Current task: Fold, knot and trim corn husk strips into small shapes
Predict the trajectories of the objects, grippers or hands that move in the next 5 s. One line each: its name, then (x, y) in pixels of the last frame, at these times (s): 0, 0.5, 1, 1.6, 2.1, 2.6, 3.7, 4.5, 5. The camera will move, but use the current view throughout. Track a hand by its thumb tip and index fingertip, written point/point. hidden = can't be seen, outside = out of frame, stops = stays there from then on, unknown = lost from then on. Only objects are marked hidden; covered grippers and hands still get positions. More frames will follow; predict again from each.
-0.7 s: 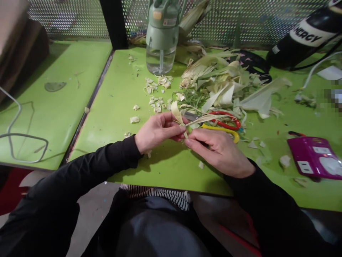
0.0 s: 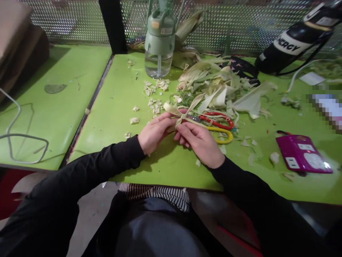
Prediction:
knotted corn husk strips: (181, 119) (183, 123) (186, 126) (184, 120) (185, 131) (185, 129) (183, 128) (188, 134) (189, 138)
left hand: (177, 119)/(187, 112) (180, 125)/(181, 122) (185, 128)/(184, 128) (188, 126)/(185, 123) (197, 137)/(186, 135) (187, 134)/(187, 131) (186, 133)/(182, 126) (189, 139)/(185, 134) (191, 148)/(186, 143)
right hand: (177, 124)/(177, 137) (178, 129)/(181, 139) (187, 131)/(189, 147) (187, 130)/(186, 146) (192, 130)/(196, 147) (220, 118)/(201, 131) (190, 122)/(191, 121) (189, 126)/(191, 129) (187, 129)/(191, 134)

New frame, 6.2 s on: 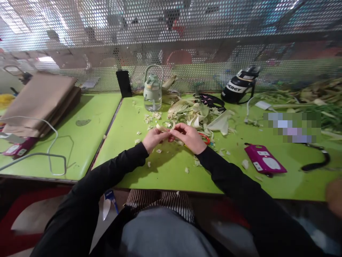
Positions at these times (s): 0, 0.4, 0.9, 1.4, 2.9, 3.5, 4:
knotted corn husk strips: (170, 131) (171, 131) (171, 131) (175, 136) (177, 135) (174, 126) (172, 134)
right hand: (169, 130)/(172, 132) (171, 128)/(174, 132) (175, 128)/(176, 133) (176, 131)/(177, 133) (182, 133)/(179, 132) (191, 119)/(189, 113) (174, 134)/(176, 140)

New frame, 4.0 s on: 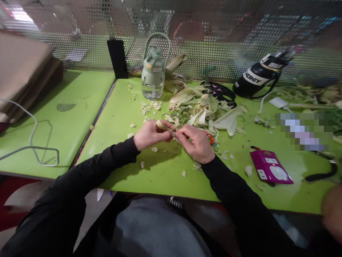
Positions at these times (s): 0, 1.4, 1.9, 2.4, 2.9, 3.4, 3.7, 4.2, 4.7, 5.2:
knotted corn husk strips: (172, 131) (176, 121) (175, 119) (178, 130) (175, 132) (169, 123) (173, 130) (171, 126) (170, 127) (173, 130)
left hand: (172, 133)/(173, 130) (168, 115)/(173, 116) (170, 136)/(177, 111) (176, 157)/(186, 120) (176, 132)/(174, 130) (173, 124)/(169, 121) (175, 133)/(173, 129) (176, 130)/(172, 127) (173, 127)/(170, 125) (178, 135)/(172, 131)
right hand: (174, 132)/(176, 140) (177, 129)/(181, 120) (179, 131)/(178, 123) (173, 136)/(175, 127) (177, 139)/(168, 138) (175, 134)/(172, 131) (177, 130)/(178, 133) (175, 130)/(178, 127) (176, 134)/(173, 133) (175, 135)/(174, 135)

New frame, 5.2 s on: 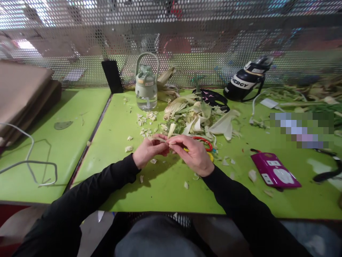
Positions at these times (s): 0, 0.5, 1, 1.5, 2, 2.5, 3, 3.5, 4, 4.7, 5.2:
right hand: (171, 145)/(169, 145) (172, 143)/(166, 140) (172, 142)/(170, 143) (174, 141)/(167, 140) (174, 141)/(168, 136) (174, 143)/(170, 143) (175, 142)/(173, 142) (174, 141)/(174, 141) (174, 143)/(173, 143) (174, 144)/(174, 146) (177, 144)/(179, 146)

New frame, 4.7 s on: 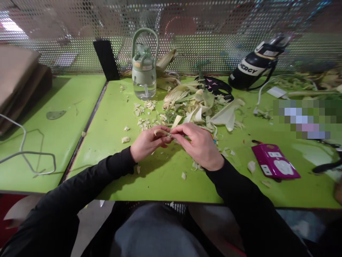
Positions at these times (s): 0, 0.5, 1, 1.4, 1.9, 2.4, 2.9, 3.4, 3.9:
knotted corn husk strips: (170, 133) (171, 134) (171, 135) (170, 129) (171, 128) (167, 127) (168, 132) (170, 131) (172, 132)
left hand: (171, 139)/(171, 134) (170, 141)/(171, 135) (172, 138)/(170, 134) (175, 136)/(168, 130) (174, 135)/(169, 127) (170, 131)/(164, 125) (170, 137)/(166, 132) (174, 137)/(166, 132) (178, 142)/(171, 139)
right hand: (173, 134)/(173, 136) (176, 134)/(178, 136) (174, 135)/(178, 134) (177, 129)/(178, 125) (175, 129)/(174, 126) (174, 132)/(174, 130) (169, 134)/(170, 134) (172, 130)/(175, 132) (170, 130)/(175, 130)

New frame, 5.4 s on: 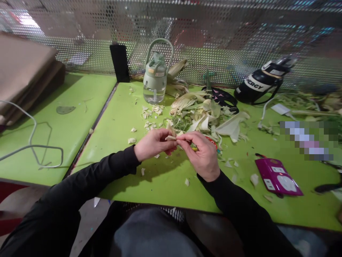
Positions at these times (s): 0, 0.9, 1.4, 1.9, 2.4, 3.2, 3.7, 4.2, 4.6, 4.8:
knotted corn husk strips: (175, 138) (176, 145) (177, 146) (177, 145) (179, 150) (177, 145) (178, 144) (180, 144) (181, 141) (183, 137)
left hand: (179, 143)/(176, 142) (181, 150)/(179, 152) (176, 146)/(179, 149) (175, 149)/(181, 148) (177, 152)/(179, 151) (176, 147)/(178, 146) (177, 146)/(175, 143) (180, 146)/(177, 143) (182, 145)/(176, 143) (182, 143)/(175, 142)
right hand: (179, 140)/(176, 140) (178, 142)/(175, 142) (178, 148)/(176, 145) (182, 147)/(179, 148) (183, 149)/(183, 148) (183, 146)/(181, 146) (182, 145)/(180, 145) (183, 141)/(184, 143) (184, 143)/(183, 137) (179, 144)/(182, 123)

